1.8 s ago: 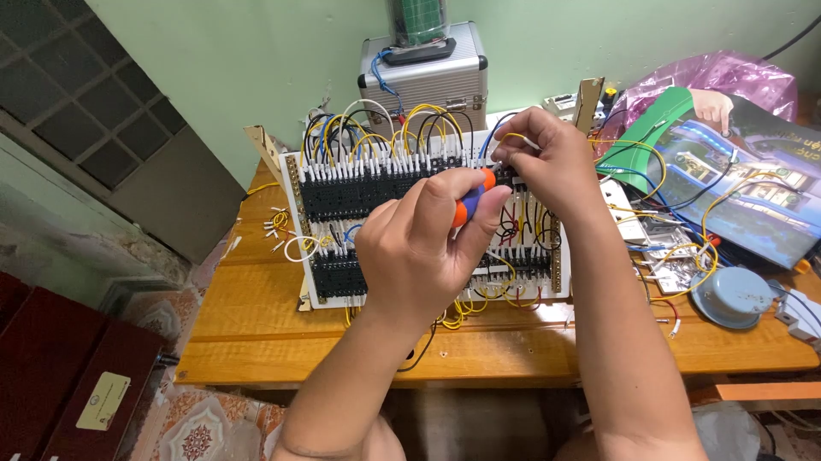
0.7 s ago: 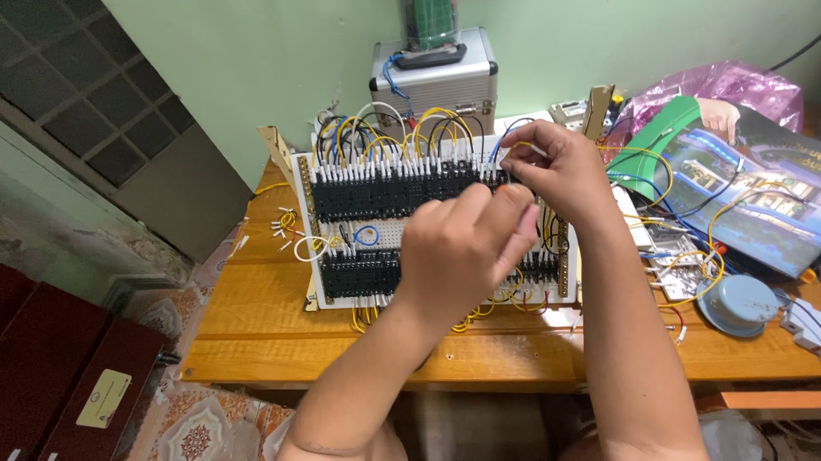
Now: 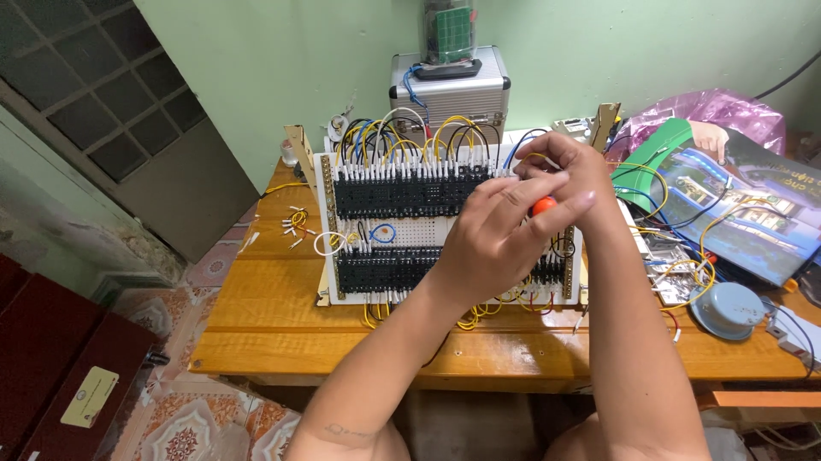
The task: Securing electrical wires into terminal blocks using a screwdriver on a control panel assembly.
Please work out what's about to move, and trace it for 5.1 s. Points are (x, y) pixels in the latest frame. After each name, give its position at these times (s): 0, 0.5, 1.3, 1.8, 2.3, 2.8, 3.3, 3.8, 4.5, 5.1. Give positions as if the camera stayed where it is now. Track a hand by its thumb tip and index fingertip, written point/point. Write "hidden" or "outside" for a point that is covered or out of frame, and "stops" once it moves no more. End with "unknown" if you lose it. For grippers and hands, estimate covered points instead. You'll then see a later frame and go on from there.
orange and blue screwdriver: (541, 205) (541, 227) (535, 202) (532, 204) (535, 208) (538, 212) (541, 216) (533, 213) (537, 214) (541, 216)
left hand: (542, 207)/(580, 201) (554, 235)/(588, 231) (555, 239)/(573, 200) (541, 226)/(573, 195) (529, 226)/(560, 190) (543, 226)/(576, 191) (551, 233)/(581, 213) (538, 237)/(567, 217) (531, 229)/(565, 197) (548, 239)/(579, 234)
right hand: (540, 174)/(522, 162) (518, 168)/(518, 151) (526, 173)/(519, 150) (537, 163)/(515, 148) (537, 168)/(524, 154) (534, 174)/(536, 160) (543, 171)/(545, 152) (540, 169)/(544, 151) (547, 167)/(546, 145) (547, 169)/(543, 153)

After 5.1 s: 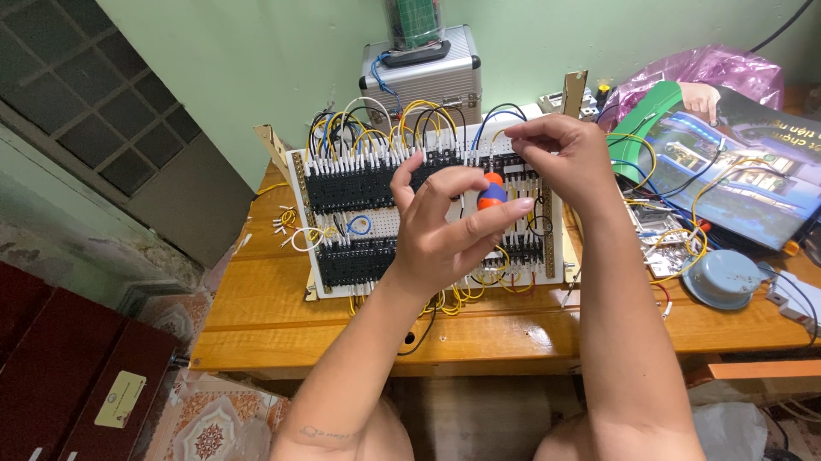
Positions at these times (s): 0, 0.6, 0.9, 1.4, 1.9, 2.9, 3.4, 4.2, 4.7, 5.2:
orange and blue screwdriver: (493, 192) (495, 192) (485, 192) (488, 196) (494, 195) (507, 193) (524, 193) (531, 180) (513, 171) (516, 177)
left hand: (505, 216)/(528, 208) (516, 217)/(530, 199) (495, 205)/(522, 179) (495, 205)/(533, 187) (503, 199)/(518, 167) (512, 204)/(546, 180) (525, 203)/(561, 179) (549, 189)/(568, 169) (522, 176)/(520, 141) (538, 180)/(551, 145)
right hand: (516, 145)/(510, 129) (487, 145)/(491, 136) (487, 147)/(488, 139) (492, 148)/(488, 128) (522, 136)/(521, 131) (514, 143)/(516, 132) (517, 143)/(515, 132) (510, 139)/(512, 133) (526, 145)/(508, 139) (514, 145)/(512, 139)

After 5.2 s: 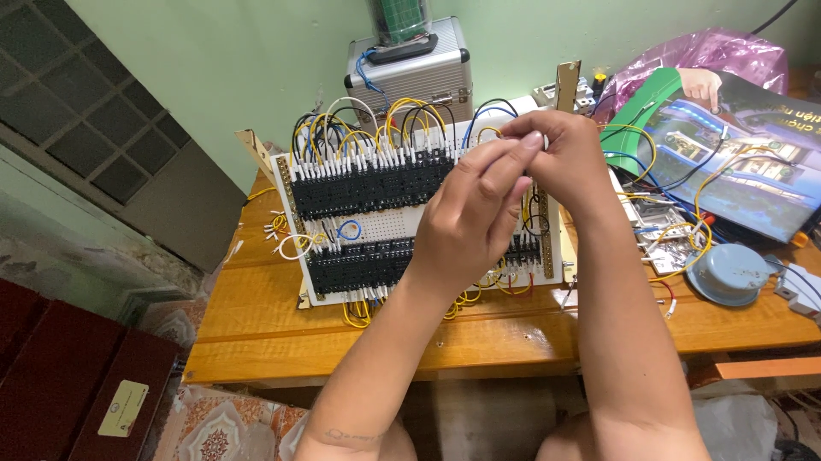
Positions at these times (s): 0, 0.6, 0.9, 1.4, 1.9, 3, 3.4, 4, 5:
orange and blue screwdriver: (503, 179) (507, 186) (507, 191) (501, 185) (515, 189) (418, 188) (418, 186) (423, 182) (486, 163)
left hand: (526, 181)/(538, 144) (544, 203)/(545, 181) (536, 196)/(554, 181) (550, 197)/(512, 196) (554, 201)/(527, 176) (449, 161)/(428, 148) (449, 160)/(428, 147) (459, 167)/(417, 138) (484, 177)/(485, 130)

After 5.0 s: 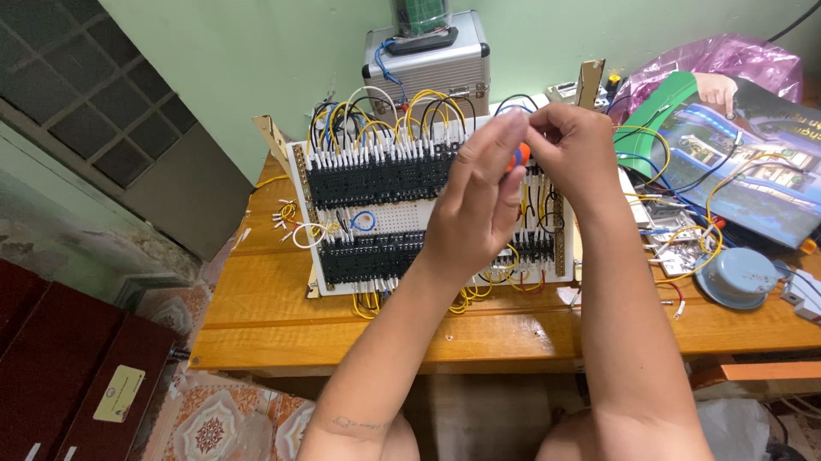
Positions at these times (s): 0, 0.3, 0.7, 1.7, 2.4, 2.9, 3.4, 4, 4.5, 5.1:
orange and blue screwdriver: (520, 155) (521, 162) (521, 166) (554, 199) (544, 182) (556, 205) (535, 188) (543, 209) (544, 200) (533, 191)
left hand: (515, 170)/(524, 122) (532, 177)/(528, 133) (536, 178)/(531, 139) (581, 220)/(594, 204) (582, 242)/(613, 197) (565, 234)/(598, 191) (539, 255)/(577, 204) (556, 247)/(587, 197) (544, 243)/(584, 198) (561, 214)/(571, 200)

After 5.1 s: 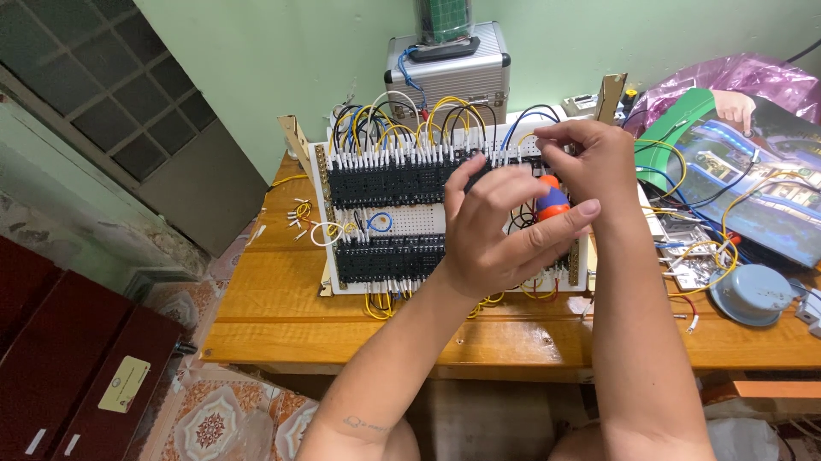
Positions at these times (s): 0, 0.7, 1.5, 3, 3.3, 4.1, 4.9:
orange and blue screwdriver: (552, 197) (591, 254) (472, 342) (509, 355) (501, 357) (450, 342) (449, 333)
longer yellow jumper wire: hidden hidden hidden (606, 268) (587, 266) (509, 257) (479, 235)
left hand: (578, 221)/(590, 207) (609, 250)/(637, 260) (443, 289)/(440, 286) (485, 298)/(481, 303) (486, 295)/(483, 290) (479, 288)/(482, 259) (476, 276)/(460, 265)
right hand: (545, 144)/(535, 134) (544, 144)/(535, 136) (776, 170)/(770, 154) (626, 302)/(630, 299) (659, 243)/(660, 254) (555, 258)/(555, 266) (495, 291)/(492, 283)

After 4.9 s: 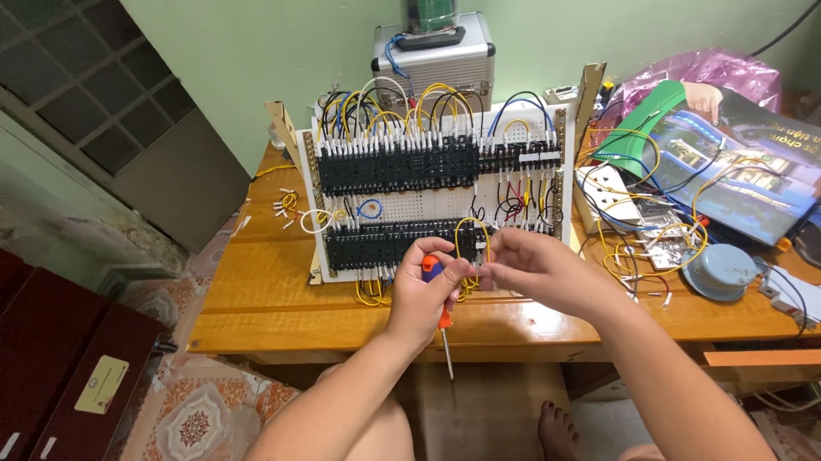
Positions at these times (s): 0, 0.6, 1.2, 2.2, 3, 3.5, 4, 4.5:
orange and blue screwdriver: (443, 316) (429, 293) (426, 309) (409, 267) (480, 141) (492, 160) (509, 164) hidden
longer yellow jumper wire: (471, 220) (472, 211) (452, 220) (539, 134) (533, 102) (543, 89) (535, 96) (526, 103)
left hand: (468, 261)/(451, 250) (467, 267)/(447, 264) (447, 255)/(432, 243) (403, 261)/(371, 208) (504, 147)/(479, 115) (516, 165)/(503, 134) (525, 168)/(524, 136) (514, 166)/(534, 139)
right hand: (487, 274)/(484, 267) (459, 247)/(458, 250) (438, 249)/(436, 245) (506, 181)/(501, 184) (506, 118)/(503, 117) (515, 117)/(508, 115) (510, 127)/(510, 124) (504, 126)/(506, 127)

